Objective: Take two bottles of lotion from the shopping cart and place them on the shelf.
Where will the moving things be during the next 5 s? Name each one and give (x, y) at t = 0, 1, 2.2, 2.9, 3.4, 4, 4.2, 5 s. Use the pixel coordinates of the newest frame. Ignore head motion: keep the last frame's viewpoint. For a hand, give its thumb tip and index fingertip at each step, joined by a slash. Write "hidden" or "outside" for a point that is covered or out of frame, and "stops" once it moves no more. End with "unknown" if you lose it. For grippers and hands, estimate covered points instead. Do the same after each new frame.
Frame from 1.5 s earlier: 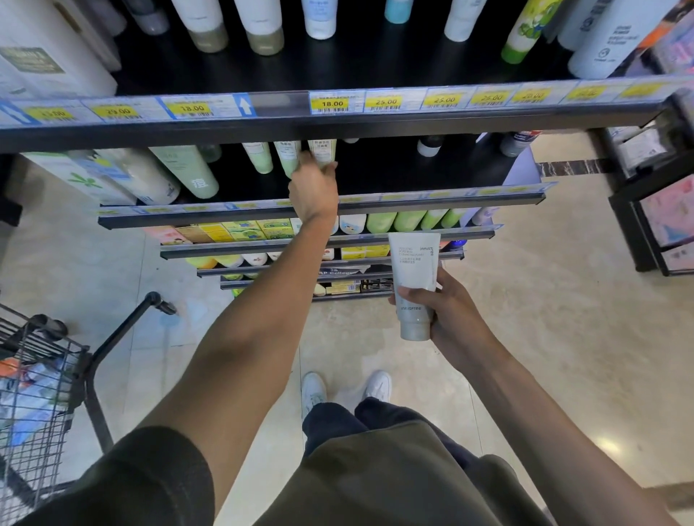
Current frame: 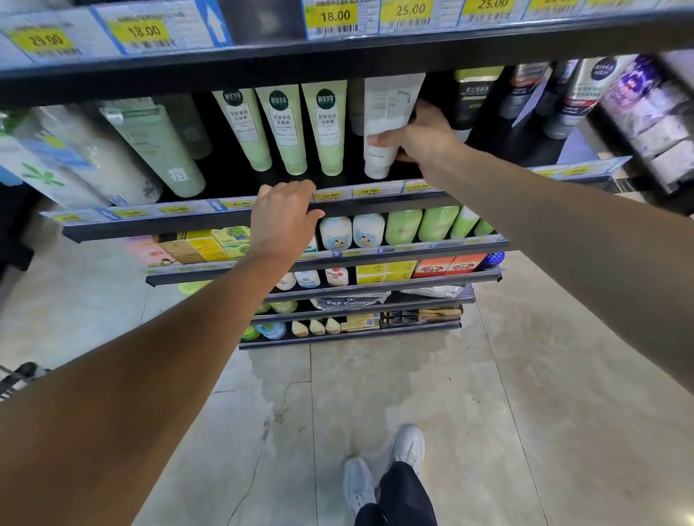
greyish white lotion tube: (388, 121) (377, 113) (377, 121) stops
left hand: (319, 209)/(308, 195) (319, 209)/(307, 197) outside outside outside outside outside outside
right hand: (370, 146)/(383, 113) (369, 146)/(377, 115) (222, 521)/(202, 455) outside outside outside outside outside

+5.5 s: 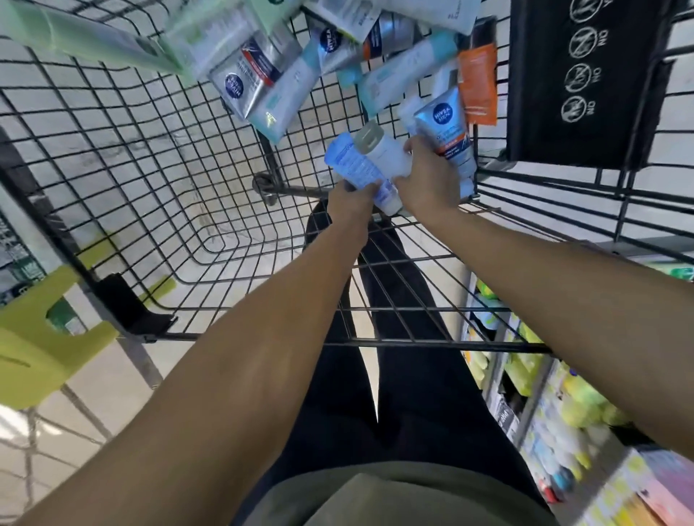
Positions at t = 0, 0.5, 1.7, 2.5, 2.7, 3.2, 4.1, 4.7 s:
light blue Nivea tube: (359, 170) (330, 155) (334, 317) hidden hidden outside outside outside
white tube with gold cap: (386, 154) (377, 152) outside outside outside outside outside outside
left hand: (378, 185)/(366, 187) (348, 182)/(336, 179) unknown
right hand: (398, 177)/(408, 152) (382, 184)/(397, 161) outside unknown

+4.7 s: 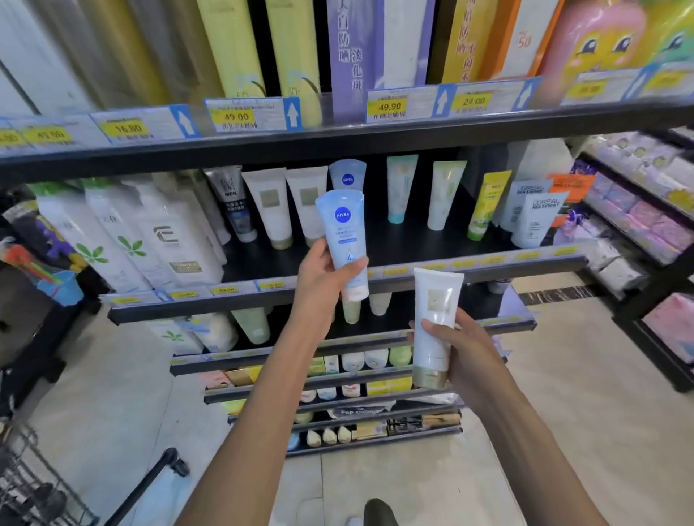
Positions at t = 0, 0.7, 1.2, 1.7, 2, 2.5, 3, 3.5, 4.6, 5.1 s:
light blue Nivea tube: (346, 242) (356, 212) (356, 209) (354, 203) (354, 203) (354, 203) (354, 203) (354, 203) (354, 203) hidden
white tube with gold cap: (434, 326) (444, 296) (438, 298) (404, 266) (346, 226) (307, 223) (303, 229) (302, 221) (302, 232) hidden
left hand: (365, 264)/(348, 239) (367, 234)/(350, 215) (366, 231)/(347, 214) (340, 256)/(327, 265) (296, 295)/(286, 276) (279, 293)/(270, 276) (278, 292)/(269, 275) (278, 292)/(270, 274) outside outside
right hand: (422, 324)/(423, 305) (427, 303)/(424, 283) (420, 307)/(418, 283) (387, 276)/(388, 254) (333, 236)/(344, 212) (302, 235)/(319, 214) (295, 245)/(319, 227) (297, 238)/(317, 225) outside/(248, 484) outside

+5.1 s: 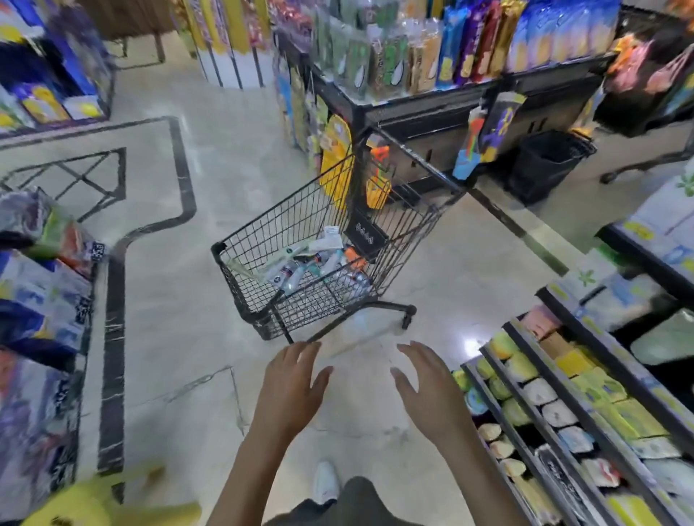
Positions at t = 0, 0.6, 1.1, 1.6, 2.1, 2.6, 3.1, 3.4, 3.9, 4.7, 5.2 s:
teal and white lotion tube: (293, 279) (293, 279) (293, 279) (293, 279) (293, 279) (294, 278) (294, 282) (294, 249) (300, 182) (362, 199) (496, 271)
teal and white lotion tube: hidden (328, 262) (328, 262) (328, 262) (328, 262) (324, 267) (323, 257) (323, 233) (335, 179) (407, 223) (550, 330)
left hand: (329, 368)/(320, 347) (279, 295)/(271, 283) (297, 237)/(289, 232) (293, 246)/(293, 253) (294, 267)/(304, 281) (292, 272)/(299, 280) (296, 280)/(294, 288) (297, 251)/(293, 253) (302, 180)/(299, 184) (365, 217)/(373, 205) (496, 306)/(507, 278)
right hand: (396, 369)/(398, 347) (337, 282)/(340, 274) (339, 228)/(338, 224) (322, 234)/(322, 234) (339, 258)/(335, 255) (341, 265)/(333, 257) (331, 260)/(332, 253) (317, 238)/(323, 237) (329, 180)/(329, 177) (392, 222)/(404, 221) (528, 325)/(547, 320)

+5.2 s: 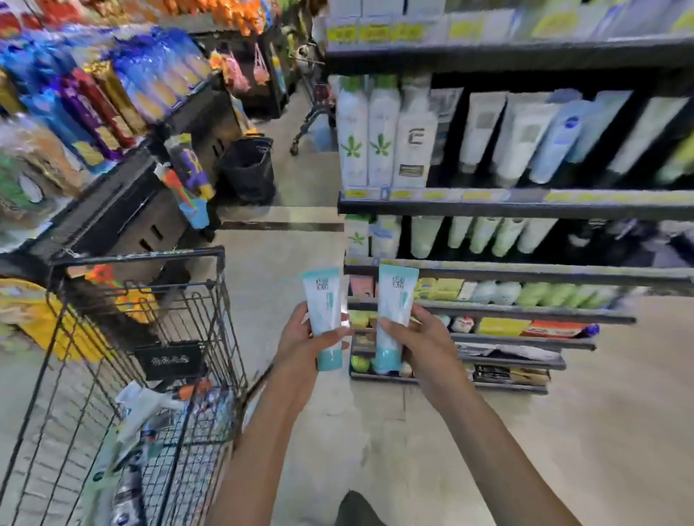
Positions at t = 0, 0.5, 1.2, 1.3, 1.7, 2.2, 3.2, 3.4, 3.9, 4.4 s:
teal and white lotion tube: (324, 317) (525, 294) (670, 168) (675, 154) (682, 112) (648, 123) (668, 108) stops
teal and white lotion tube: (394, 316) (626, 318) outside outside outside outside outside outside (641, 147) (633, 142)
left hand: (349, 335)/(332, 304) (519, 313)/(496, 280) (647, 197)/(631, 170) (651, 182)/(632, 158) (650, 145)/(631, 129) (617, 152)/(596, 133) (620, 159)/(597, 151) (608, 180)/(574, 189) (567, 205)/(548, 191) (567, 206)/(548, 194)
right hand: (380, 326)/(384, 309) (575, 323)/(576, 302) (685, 260)/(686, 248) (688, 249)/(687, 241) outside outside outside (683, 150)/(686, 132) (610, 166)/(619, 148) (606, 161)/(615, 147)

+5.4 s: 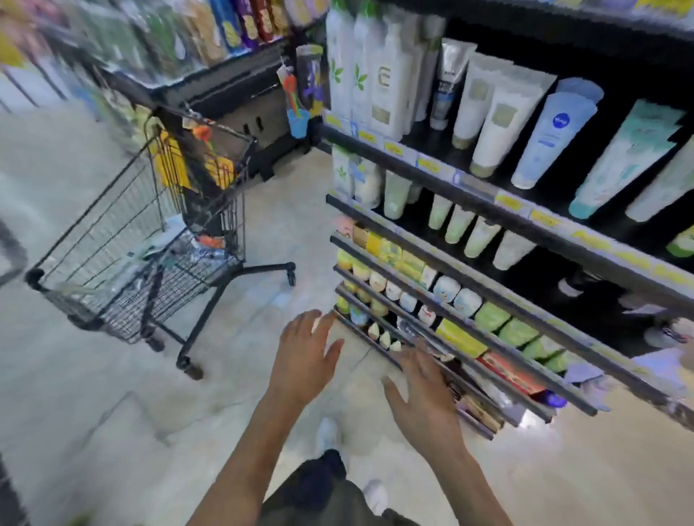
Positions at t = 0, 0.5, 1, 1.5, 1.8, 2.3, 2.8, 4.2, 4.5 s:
Nivea Men tube with silver cap: hidden hidden hidden (161, 256) (161, 256) (161, 256) (161, 256) (100, 206) (88, 187)
Nivea Men tube with silver cap: hidden hidden hidden (202, 253) (202, 253) (202, 253) (197, 254) (138, 177) (136, 168)
left hand: (337, 341)/(329, 320) (177, 375)/(163, 360) (96, 341)/(84, 333) (105, 233)/(96, 229) (109, 234)/(101, 234) (122, 236)/(121, 242) (154, 266)/(160, 267) (87, 195)/(97, 201) (81, 177)/(85, 178)
right hand: (386, 374)/(391, 348) (238, 361)/(236, 342) (154, 293)/(156, 283) (165, 226)/(166, 222) (142, 200)/(144, 198) (160, 221)/(162, 218) (196, 255)/(198, 249) (118, 172)/(135, 175) (117, 161)/(126, 164)

